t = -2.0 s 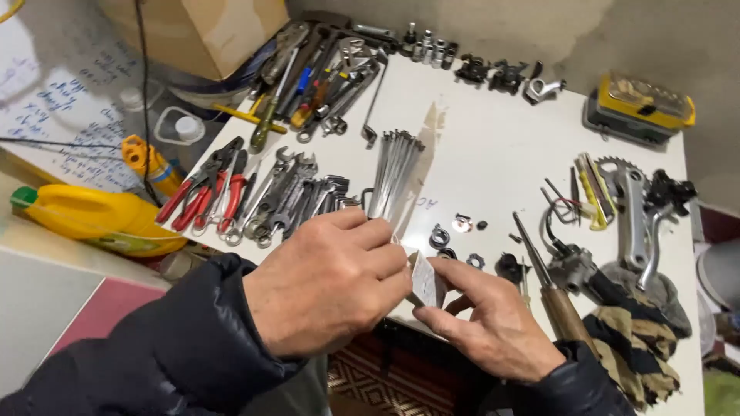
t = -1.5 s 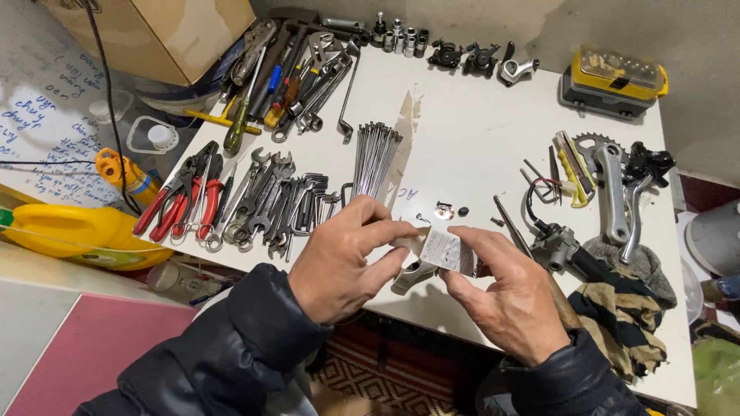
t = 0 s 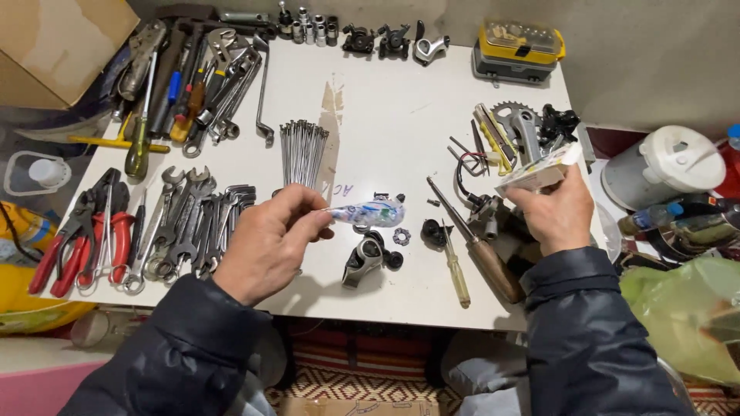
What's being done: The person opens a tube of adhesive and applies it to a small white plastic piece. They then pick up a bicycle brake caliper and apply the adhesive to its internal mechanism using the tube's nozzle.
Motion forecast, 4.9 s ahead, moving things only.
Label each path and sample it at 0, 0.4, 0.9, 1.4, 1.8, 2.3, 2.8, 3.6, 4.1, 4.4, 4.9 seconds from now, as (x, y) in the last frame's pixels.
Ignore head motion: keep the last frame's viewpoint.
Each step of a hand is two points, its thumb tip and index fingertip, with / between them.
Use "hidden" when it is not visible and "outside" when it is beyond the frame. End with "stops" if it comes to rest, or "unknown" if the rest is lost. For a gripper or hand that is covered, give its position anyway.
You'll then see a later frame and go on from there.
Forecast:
small white glue carton: (540, 170) (536, 176) (527, 169) (616, 167) (629, 250) (619, 262) (600, 284) stops
white adhesive tube: (370, 213) (375, 226) (381, 232) (383, 234) (386, 245) (400, 250) (399, 237) (388, 254) (378, 257) (385, 229) (394, 234)
clear printed plastic wrapper: (368, 213) (374, 226) (380, 232) (382, 234) (385, 245) (400, 250) (399, 237) (386, 257) (376, 261) (385, 229) (394, 234)
scrap of whitish tape: hidden hidden hidden hidden hidden hidden (374, 201) (422, 212) (420, 221) (425, 222) (433, 223)
left hand: (324, 214)/(328, 216) (333, 226)/(336, 227) (340, 233)/(343, 230) (339, 234)/(346, 229) (346, 243)/(351, 240) (367, 241)/(369, 237) (375, 221)/(377, 191) (390, 237)/(414, 239) (389, 231)/(407, 244) (391, 234)/(400, 226) (399, 241)/(410, 224)
right hand: (503, 190)/(542, 166) (504, 197)/(536, 181) (503, 194)/(530, 177) (586, 189)/(625, 186) (616, 267)/(638, 268) (602, 234)/(613, 221) (399, 262)/(395, 238) (429, 225)/(398, 200) (431, 234)/(423, 232) (442, 233)/(434, 235) (452, 210)/(444, 220)

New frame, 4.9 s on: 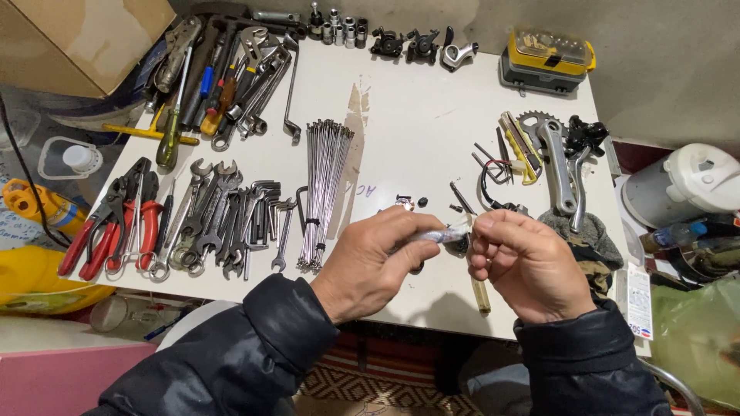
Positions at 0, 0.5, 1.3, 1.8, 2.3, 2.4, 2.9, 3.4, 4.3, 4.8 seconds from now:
white adhesive tube: (430, 237) (398, 218) (416, 220) (426, 232) (432, 258) (440, 259) (447, 262) (457, 247) (448, 252) (444, 255)
clear printed plastic wrapper: (430, 237) (397, 220) (415, 222) (425, 233) (431, 261) (438, 263) (445, 264) (456, 248) (448, 252) (447, 256)
scrap of whitish tape: (465, 229) (474, 232) (460, 237) (478, 244) (513, 260) hidden hidden hidden hidden hidden
left hand: (435, 244)/(446, 228) (426, 228)/(423, 215) (449, 238)/(441, 221) (457, 250)/(451, 234) (442, 229)/(450, 237) (450, 234)/(459, 240) (447, 230)/(461, 244) (464, 266)/(467, 241) (456, 257)/(458, 246) (460, 272)/(457, 262)
right hand: (485, 217)/(476, 226) (490, 217)/(479, 232) (488, 230)/(475, 215) (481, 242)/(487, 225) (521, 260)/(519, 247) (516, 260)/(512, 249) (483, 252)/(474, 217) (480, 243)/(482, 217) (491, 247)/(490, 220) (492, 243)/(486, 229)

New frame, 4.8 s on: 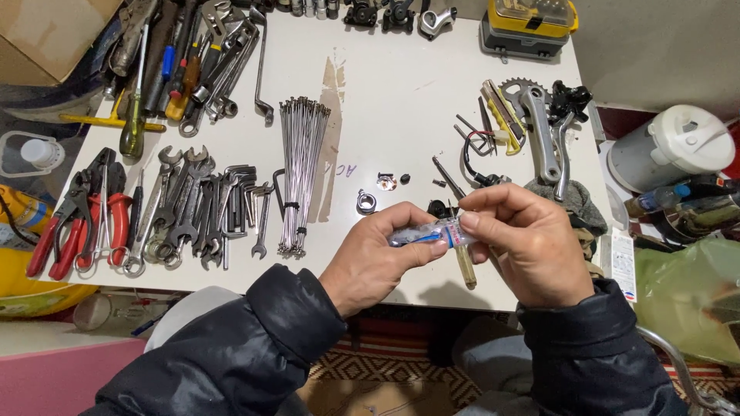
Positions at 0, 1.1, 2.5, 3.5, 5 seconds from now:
white adhesive tube: (423, 236) (428, 228) (418, 220) (417, 228) (414, 234)
clear printed plastic wrapper: (425, 236) (430, 227) (419, 220) (420, 228) (417, 234)
left hand: (439, 252)/(436, 241) (440, 251)/(446, 239) (442, 226)/(437, 204) (432, 242)/(430, 235) (436, 249)/(433, 238)
right hand: (472, 220)/(465, 206) (464, 226)/(463, 230) (465, 208)/(453, 221) (461, 222)/(449, 211) (465, 223)/(451, 228)

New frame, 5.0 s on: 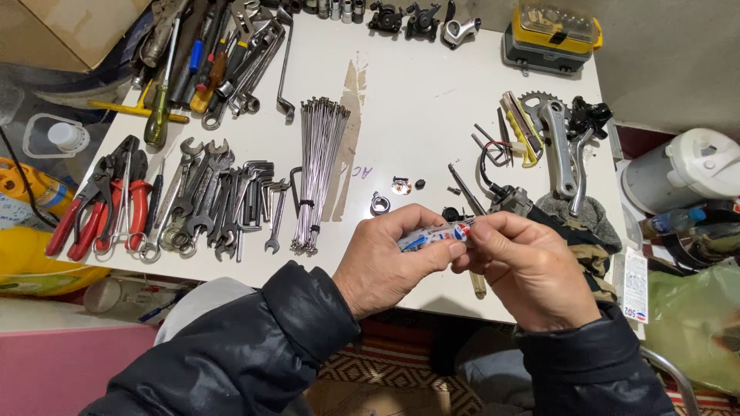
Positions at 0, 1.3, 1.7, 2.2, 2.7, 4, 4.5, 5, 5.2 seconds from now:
white adhesive tube: (431, 237) (436, 242) (451, 240) (467, 238) (484, 231) (526, 216) (512, 213) (505, 214) (505, 215)
clear printed plastic wrapper: (434, 237) (432, 244) (439, 245) (443, 246) (437, 246) (455, 254) (417, 175) (383, 167) (382, 167)
left hand: (454, 253)/(450, 242) (459, 261)/(441, 250) (466, 265)/(461, 251) (467, 266)/(462, 255) (462, 261)/(468, 255) (453, 265)/(462, 264) (405, 190)/(404, 183) (371, 174)/(368, 170) (371, 173)/(365, 167)
right hand: (483, 229)/(468, 233) (472, 236)/(462, 234) (495, 229)/(486, 225) (518, 222)/(509, 215) (491, 243)/(480, 217) (550, 208)/(529, 196) (533, 199)/(517, 195) (523, 204)/(502, 196) (523, 205)/(500, 196)

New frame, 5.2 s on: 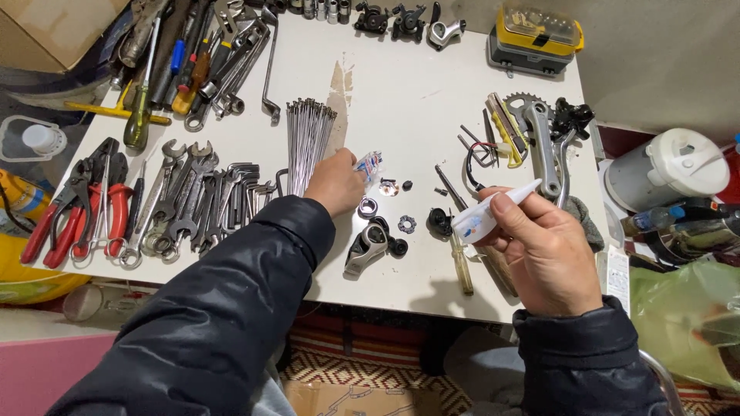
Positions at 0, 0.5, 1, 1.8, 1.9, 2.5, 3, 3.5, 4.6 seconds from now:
white adhesive tube: (488, 214) (485, 219) (478, 227) (484, 215) (484, 217) (487, 217) (486, 218) (486, 219) (487, 213)
clear printed plastic wrapper: (369, 169) (355, 180) stops
small white plastic nozzle: hidden hidden (470, 209) (444, 189) (444, 190) (443, 191) (437, 189) stops
left hand: (358, 175)/(352, 169) (464, 229)/(464, 213) (455, 224)/(457, 220) (442, 205)/(446, 199) (441, 205)/(445, 199) (440, 200)/(446, 198) (440, 199)/(443, 199) (439, 202)/(440, 198) (440, 207)/(445, 177)
right hand: (505, 203)/(483, 195) (493, 208)/(478, 199) (487, 213)/(479, 205) (495, 209)/(487, 201) (497, 207)/(486, 201) (508, 207)/(493, 201) (504, 207)/(491, 200) (504, 209)/(490, 203) (496, 212)/(491, 200)

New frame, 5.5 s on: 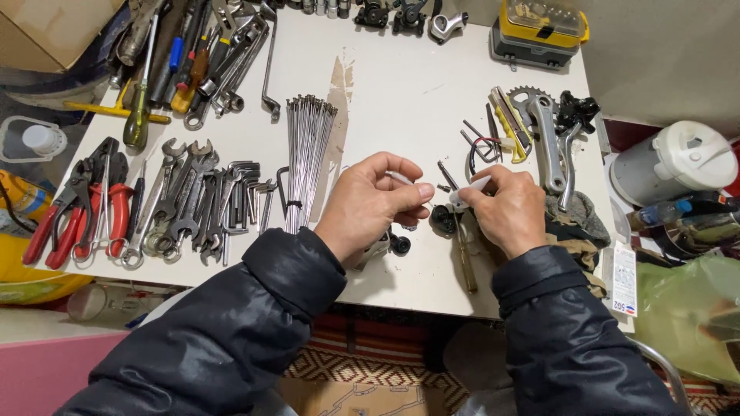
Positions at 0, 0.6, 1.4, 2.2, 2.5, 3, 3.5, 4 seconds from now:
small white plastic nozzle: (400, 179) (398, 181) (403, 188) (413, 194) (444, 204) (444, 207) (416, 197) (409, 195)
left hand: (426, 190)/(416, 176) (422, 185)/(419, 180) (431, 193)/(428, 187) (439, 198)/(435, 195) (434, 193)/(434, 191) (437, 193)/(437, 195) (441, 202)/(437, 193) (435, 200)/(431, 186)
right hand: (463, 195)/(475, 184) (452, 195)/(450, 175) (459, 209)/(448, 201) (457, 205)/(444, 202) (453, 212)/(445, 198) (450, 216)/(446, 204) (456, 215)/(453, 210) (481, 205)/(479, 200)

